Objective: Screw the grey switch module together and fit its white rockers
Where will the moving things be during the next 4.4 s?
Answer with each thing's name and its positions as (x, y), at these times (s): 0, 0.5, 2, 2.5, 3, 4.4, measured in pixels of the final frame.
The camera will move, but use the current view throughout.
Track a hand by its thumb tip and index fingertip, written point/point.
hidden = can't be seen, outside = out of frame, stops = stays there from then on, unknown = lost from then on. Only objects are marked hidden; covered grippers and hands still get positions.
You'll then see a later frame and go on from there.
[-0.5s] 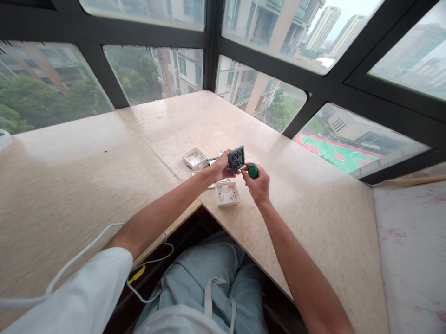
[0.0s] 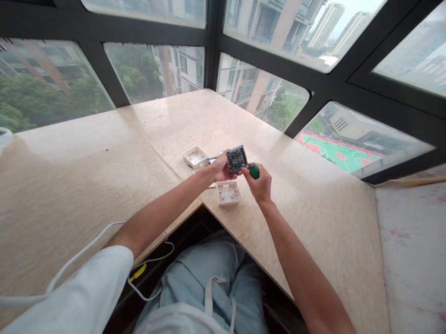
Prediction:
grey switch module: (237, 159) (235, 161) (175, 177) (173, 181) hidden (170, 181)
green-handled screwdriver: (254, 173) (257, 171) (263, 201) (250, 196) (242, 183) (239, 173)
left hand: (234, 154)/(243, 162) (232, 154)/(236, 163) (176, 177)/(177, 177) (175, 184)/(170, 180) unknown
right hand: (244, 168)/(247, 168) (245, 168)/(247, 171) (262, 194)/(266, 189) (248, 189)/(259, 181) (240, 179)/(248, 171) (245, 170)/(249, 167)

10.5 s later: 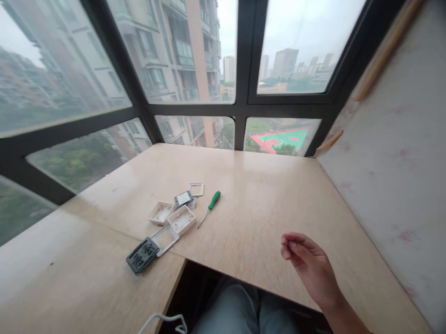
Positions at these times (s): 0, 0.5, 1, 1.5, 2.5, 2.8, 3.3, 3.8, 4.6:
white square mounting box: (182, 220) (182, 220) (182, 220) (182, 220) (240, 215) (275, 229) (291, 241) (291, 244) (291, 248)
right hand: (292, 243)/(287, 238) (260, 223)/(259, 220) (254, 226)/(253, 224) (204, 214)/(204, 214) (256, 216)/(256, 223) (291, 235)/(290, 244) (306, 251)/(306, 264) (307, 255)/(305, 263) (307, 258)/(305, 263)

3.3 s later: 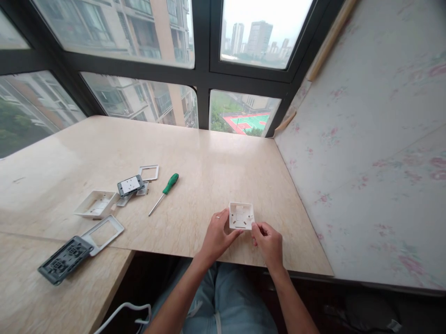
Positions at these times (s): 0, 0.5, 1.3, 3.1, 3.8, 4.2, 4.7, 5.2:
grey switch module: (66, 259) (66, 259) (66, 259) (68, 251) (207, 227) (225, 225) (235, 221) (241, 219)
left hand: (240, 230)/(233, 209) (239, 233)/(233, 213) (235, 235)/(234, 216) (86, 258)/(31, 242) (208, 246)/(197, 223) (227, 245)/(217, 223) (236, 238)/(230, 218) (241, 235)/(238, 204)

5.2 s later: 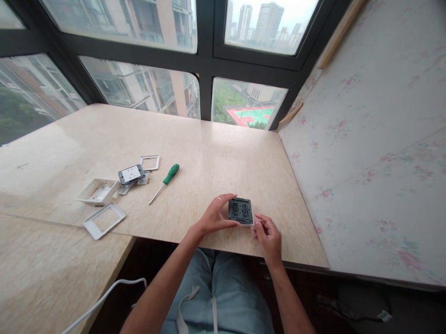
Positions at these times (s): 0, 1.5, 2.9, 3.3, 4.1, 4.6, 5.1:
grey switch module: (240, 211) (237, 220) stops
white square mounting box: (243, 214) (237, 223) stops
left hand: (240, 226)/(237, 196) (234, 239)/(234, 203) (235, 240)/(235, 206) (234, 245)/(235, 207) (233, 234)/(233, 203) (225, 225)/(228, 209) (226, 226)/(230, 211)
right hand: (256, 220)/(254, 216) (246, 231)/(249, 213) (244, 238)/(249, 211) stops

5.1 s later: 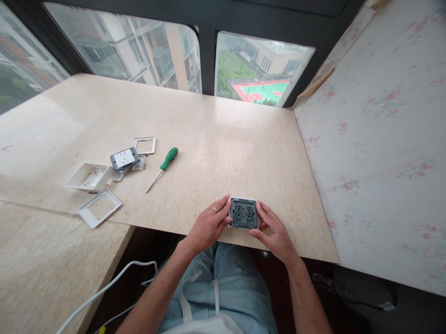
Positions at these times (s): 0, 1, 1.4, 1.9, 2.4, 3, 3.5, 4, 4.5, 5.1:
left hand: (229, 218)/(234, 202) (234, 230)/(234, 199) (236, 233)/(230, 194) (236, 230)/(235, 198) (237, 234)/(236, 200) (237, 236)/(236, 202) (237, 236)/(236, 201) (238, 237)/(236, 201) (239, 242)/(235, 201) (234, 230)/(229, 194)
right hand: (250, 229)/(255, 204) (250, 230)/(255, 204) (249, 229)/(255, 203) (249, 231)/(255, 204) (247, 234)/(258, 199) (248, 233)/(253, 204) (249, 234)/(254, 204) (250, 233)/(255, 205) (251, 231)/(256, 205) (244, 221)/(250, 195)

